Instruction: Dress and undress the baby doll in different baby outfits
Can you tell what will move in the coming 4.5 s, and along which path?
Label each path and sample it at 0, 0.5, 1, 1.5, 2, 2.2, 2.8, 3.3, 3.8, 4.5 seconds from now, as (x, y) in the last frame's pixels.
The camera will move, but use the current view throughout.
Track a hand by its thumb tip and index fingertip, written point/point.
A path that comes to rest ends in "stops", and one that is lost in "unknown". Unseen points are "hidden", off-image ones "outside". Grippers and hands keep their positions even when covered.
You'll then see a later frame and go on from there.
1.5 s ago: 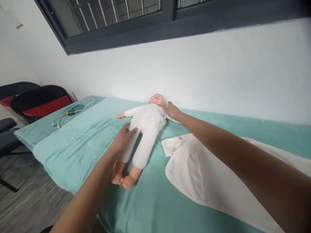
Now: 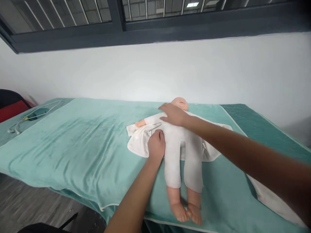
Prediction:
baby doll: (183, 137) (184, 135) (189, 136) (187, 136) (187, 136) (186, 135) (188, 135) (171, 133) stops
white printed baby shirt: (179, 137) (181, 138) (186, 135) (187, 135) (187, 134) (186, 134) (191, 135) (197, 139) (210, 139) (238, 137)
left hand: (161, 132)/(164, 133) (148, 126)/(147, 125) (139, 125)/(139, 126) (150, 124)/(150, 127) (150, 124)/(151, 125) (155, 124)/(156, 125) (153, 123)/(152, 125) (157, 106)/(157, 109) (179, 109)/(175, 111) (177, 125)/(174, 130)
right hand: (162, 116)/(161, 109) (156, 118)/(157, 115) (155, 124)/(161, 123) (154, 124)/(159, 123) (152, 125)/(158, 124) (156, 123)/(157, 124) (201, 120)/(201, 120) (187, 123)/(186, 115) (184, 126)/(183, 117) (185, 127)/(183, 118)

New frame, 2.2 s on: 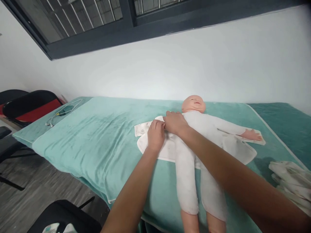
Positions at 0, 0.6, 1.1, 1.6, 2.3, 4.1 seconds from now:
baby doll: (197, 139) (199, 139) (179, 135) (176, 135) (177, 137) (171, 132)
white printed baby shirt: (195, 140) (196, 139) (198, 144) (202, 145) (207, 146) hidden
left hand: (162, 124)/(164, 126) (161, 123)/(160, 124) (166, 105)/(165, 109) (190, 109)/(185, 112) (185, 129)/(182, 134) (201, 121)/(202, 115)
right hand: (164, 123)/(166, 123) (218, 123)/(218, 122) (199, 126)/(200, 116) (195, 129)/(195, 118) (196, 130)/(195, 119) unknown

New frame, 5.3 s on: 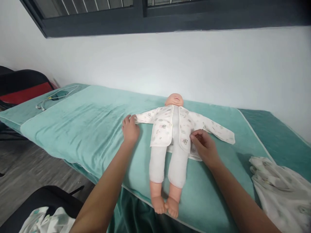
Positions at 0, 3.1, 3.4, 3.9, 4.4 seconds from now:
left hand: (135, 125)/(137, 116) (129, 123)/(130, 114) (130, 122)/(134, 116) (151, 133)/(154, 128) (148, 130)/(152, 130)

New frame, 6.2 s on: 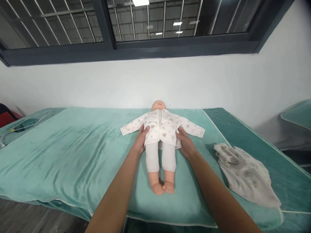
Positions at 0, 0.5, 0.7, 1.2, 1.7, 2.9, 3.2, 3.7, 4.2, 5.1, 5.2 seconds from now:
white printed baby pants: (244, 173) (244, 173) (244, 173) (246, 168) (238, 173) (137, 165) (148, 182) (157, 194) (167, 192) (158, 195) (167, 191)
left hand: (149, 127)/(147, 122) (145, 140)/(145, 136) (143, 157)/(143, 152) (172, 192)/(170, 171) (171, 183)/(175, 169) (131, 133)/(134, 120) (146, 123)/(140, 109) (138, 128)/(134, 132) (163, 137)/(160, 140) (162, 145)/(166, 133) (164, 148)/(169, 136)
right hand: (175, 132)/(173, 126) (190, 157)/(184, 147) (221, 197)/(217, 181) (228, 174)/(226, 163) (234, 161)/(231, 157) (161, 146)/(155, 133) (141, 142)/(148, 128) (157, 158)/(155, 141) (167, 138)/(159, 142) (163, 150)/(152, 145) (166, 141)/(155, 137)

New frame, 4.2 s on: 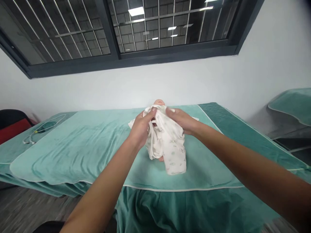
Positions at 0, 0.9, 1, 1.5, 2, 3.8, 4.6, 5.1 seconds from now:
white printed baby pants: (165, 138) (161, 140) (166, 139) (167, 139) (165, 136) (169, 147) (163, 136) (163, 128)
left hand: (161, 110)/(161, 116) (162, 117)/(164, 113) (163, 118)/(166, 116) (166, 125)/(166, 119) (165, 123)/(166, 127) (171, 137)/(169, 139) (164, 130)/(161, 131) (160, 122)/(159, 128)
right hand: (164, 111)/(160, 119) (162, 120)/(156, 122) (164, 115)/(157, 117) (174, 116)/(160, 121) (166, 122)/(159, 121) (177, 139)/(177, 140) (172, 133)/(173, 131) (163, 125)/(165, 127)

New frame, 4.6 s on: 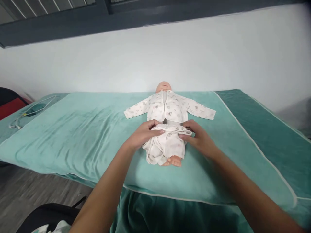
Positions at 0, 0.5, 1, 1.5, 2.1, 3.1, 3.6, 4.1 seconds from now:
white printed baby pants: (165, 144) (165, 137) (165, 141) (167, 146) (164, 145) (165, 141) (166, 143) (163, 145)
left hand: (168, 130)/(162, 130) (163, 119)/(160, 125) (165, 132)/(162, 133) (156, 128)/(153, 126) (153, 127)/(155, 122) (159, 125)/(159, 123) (164, 139)/(163, 137) (157, 134)/(155, 131)
right hand: (178, 134)/(180, 130) (166, 122)/(169, 123) (174, 123)/(172, 125) (159, 141)/(161, 141) (156, 138)/(156, 133) (163, 126)/(160, 124) (163, 128)/(162, 129) (164, 148)/(158, 144)

